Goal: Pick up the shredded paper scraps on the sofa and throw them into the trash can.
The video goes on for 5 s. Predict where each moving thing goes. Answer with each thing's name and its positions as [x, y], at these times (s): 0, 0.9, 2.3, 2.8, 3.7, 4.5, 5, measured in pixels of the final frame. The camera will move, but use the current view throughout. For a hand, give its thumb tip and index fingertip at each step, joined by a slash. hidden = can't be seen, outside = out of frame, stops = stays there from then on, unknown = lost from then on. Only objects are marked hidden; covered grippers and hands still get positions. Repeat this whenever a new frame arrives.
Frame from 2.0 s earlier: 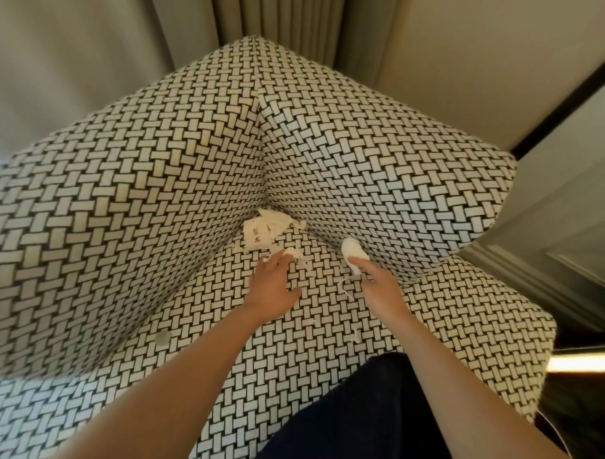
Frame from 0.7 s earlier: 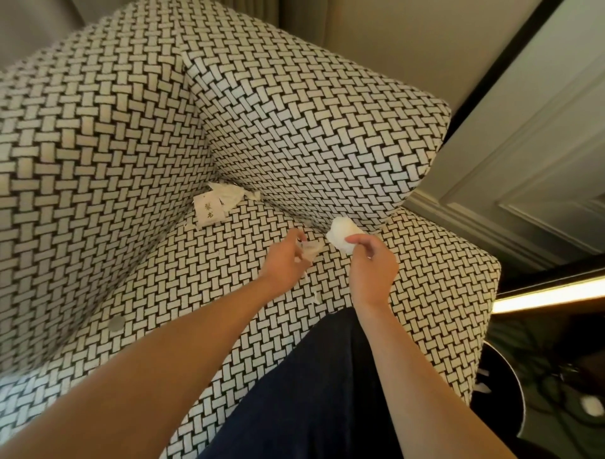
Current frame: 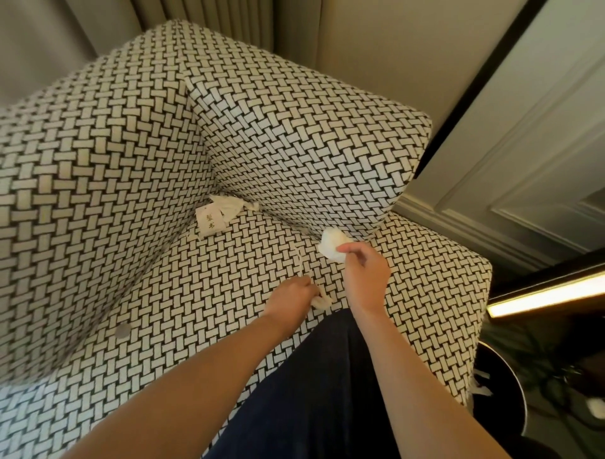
white paper wad: [334, 244] [501, 330] outside hidden hidden hidden hidden
small bunch of paper shreds: [321, 302] [428, 245] hidden hidden hidden hidden hidden
printed paper scrap: [210, 220] [210, 220] [210, 220] [210, 220] [210, 220] [261, 238] [284, 241]
left hand: [310, 295]/[318, 289] [428, 258]/[425, 240] [571, 394]/[570, 367] [534, 341]/[538, 327] [232, 243]/[233, 224] [257, 279]/[267, 253] [245, 227]/[252, 205]
right hand: [349, 255]/[337, 248] [522, 347]/[508, 338] outside outside/[599, 366] [286, 254]/[282, 247] [248, 249]/[244, 234] [276, 246]/[276, 244]

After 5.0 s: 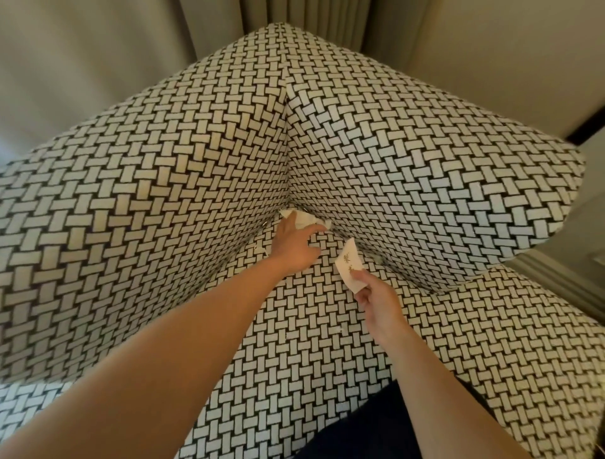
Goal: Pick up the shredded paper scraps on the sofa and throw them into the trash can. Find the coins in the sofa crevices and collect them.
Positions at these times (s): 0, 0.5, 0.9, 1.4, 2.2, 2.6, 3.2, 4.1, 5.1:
printed paper scrap: [351, 265] [347, 267] [348, 267] [350, 271] outside outside hidden hidden hidden
torn white tissue: [302, 219] [314, 217] [321, 219] [328, 250] outside outside hidden hidden hidden
left hand: [317, 247]/[326, 223] [333, 243]/[330, 221] [333, 229]/[327, 218] [323, 234]/[327, 240] outside/[575, 364] outside outside [411, 298]/[401, 284] [327, 300]/[300, 247]
right hand: [350, 275]/[350, 272] [352, 274]/[348, 271] [352, 274]/[350, 271] [357, 285]/[354, 282] outside outside outside [473, 332]/[458, 314] [355, 252]/[365, 243]

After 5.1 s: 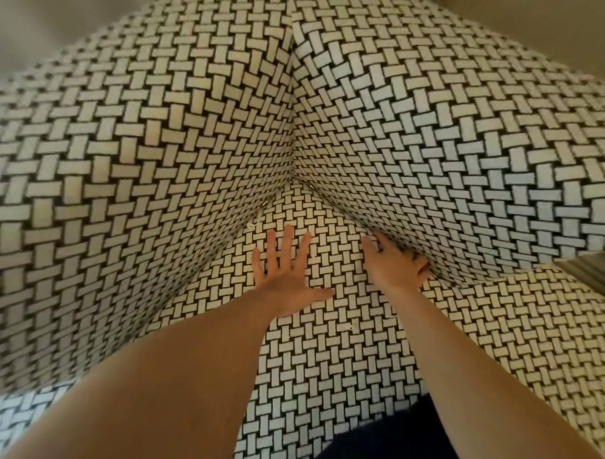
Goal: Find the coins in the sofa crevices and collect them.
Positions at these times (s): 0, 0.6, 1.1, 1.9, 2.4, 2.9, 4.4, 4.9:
small white paper scrap: hidden hidden hidden hidden hidden [399, 249] [419, 286] [564, 358]
left hand: [336, 292]/[307, 231] [337, 292]/[307, 231] [336, 291]/[307, 230] [337, 290]/[307, 230] [336, 292]/[308, 231] [335, 290]/[306, 231] [350, 279]/[352, 270] [546, 345]/[580, 355]
right hand: [368, 238]/[380, 227] [382, 243]/[386, 236] [371, 240]/[370, 233] [377, 241]/[373, 234] [377, 239]/[372, 228] [406, 246]/[399, 250] [407, 287]/[401, 276] [538, 359]/[543, 318]

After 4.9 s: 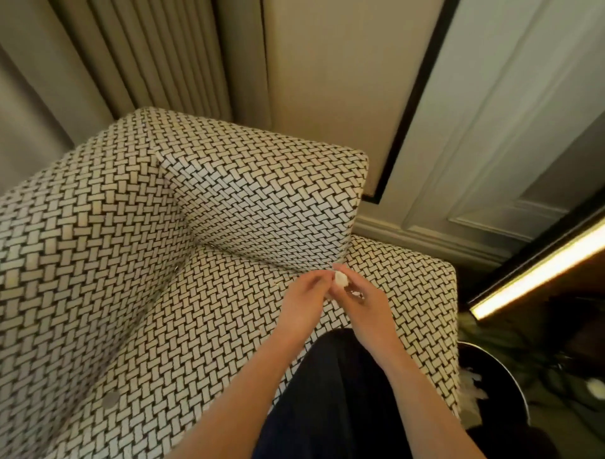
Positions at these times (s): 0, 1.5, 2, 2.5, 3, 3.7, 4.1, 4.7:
silver coin: [111, 399] [111, 399] [111, 399] hidden hidden [257, 353] [229, 332] [191, 304]
left hand: [330, 275]/[343, 273] [435, 303]/[451, 311] [240, 373]/[225, 338] [138, 418]/[101, 391] [122, 392]/[133, 391] [191, 338]/[188, 306] [186, 333]/[186, 308] [189, 341]/[184, 307]
right hand: [328, 285]/[328, 263] [479, 305]/[458, 295] [292, 295]/[284, 287] [205, 364]/[208, 349] [211, 367]/[209, 365] [254, 329]/[245, 333] [212, 289]/[209, 299] [172, 284]/[168, 266]

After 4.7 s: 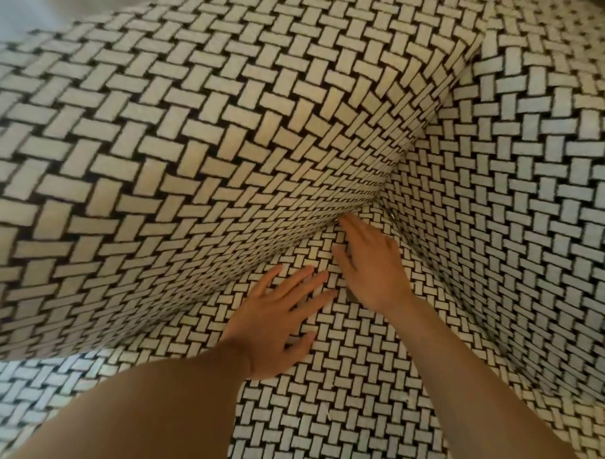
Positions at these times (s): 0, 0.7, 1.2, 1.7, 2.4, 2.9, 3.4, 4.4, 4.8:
silver coin: hidden [343, 236] [355, 287] [347, 290] stops
silver coin: hidden hidden hidden hidden [385, 253] [361, 287] [363, 298] stops
silver coin: hidden hidden hidden hidden hidden hidden hidden [395, 231] [381, 265]
right hand: [334, 243]/[338, 212] [337, 249]/[334, 227] [371, 276]/[356, 276] [361, 231]/[387, 206] [362, 285]/[371, 248] [367, 278]/[363, 262] [378, 234]/[408, 226] [377, 257]/[395, 228] [377, 297]/[380, 259]

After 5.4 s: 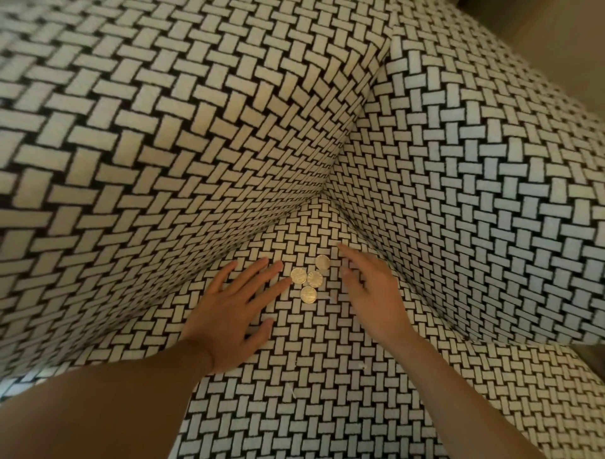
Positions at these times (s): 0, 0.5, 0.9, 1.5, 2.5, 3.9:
right hand: [341, 266]/[335, 243] [330, 217]/[346, 217] [334, 236]/[349, 223] [310, 289]/[311, 269] [358, 243]/[386, 248] [366, 267]/[397, 258]

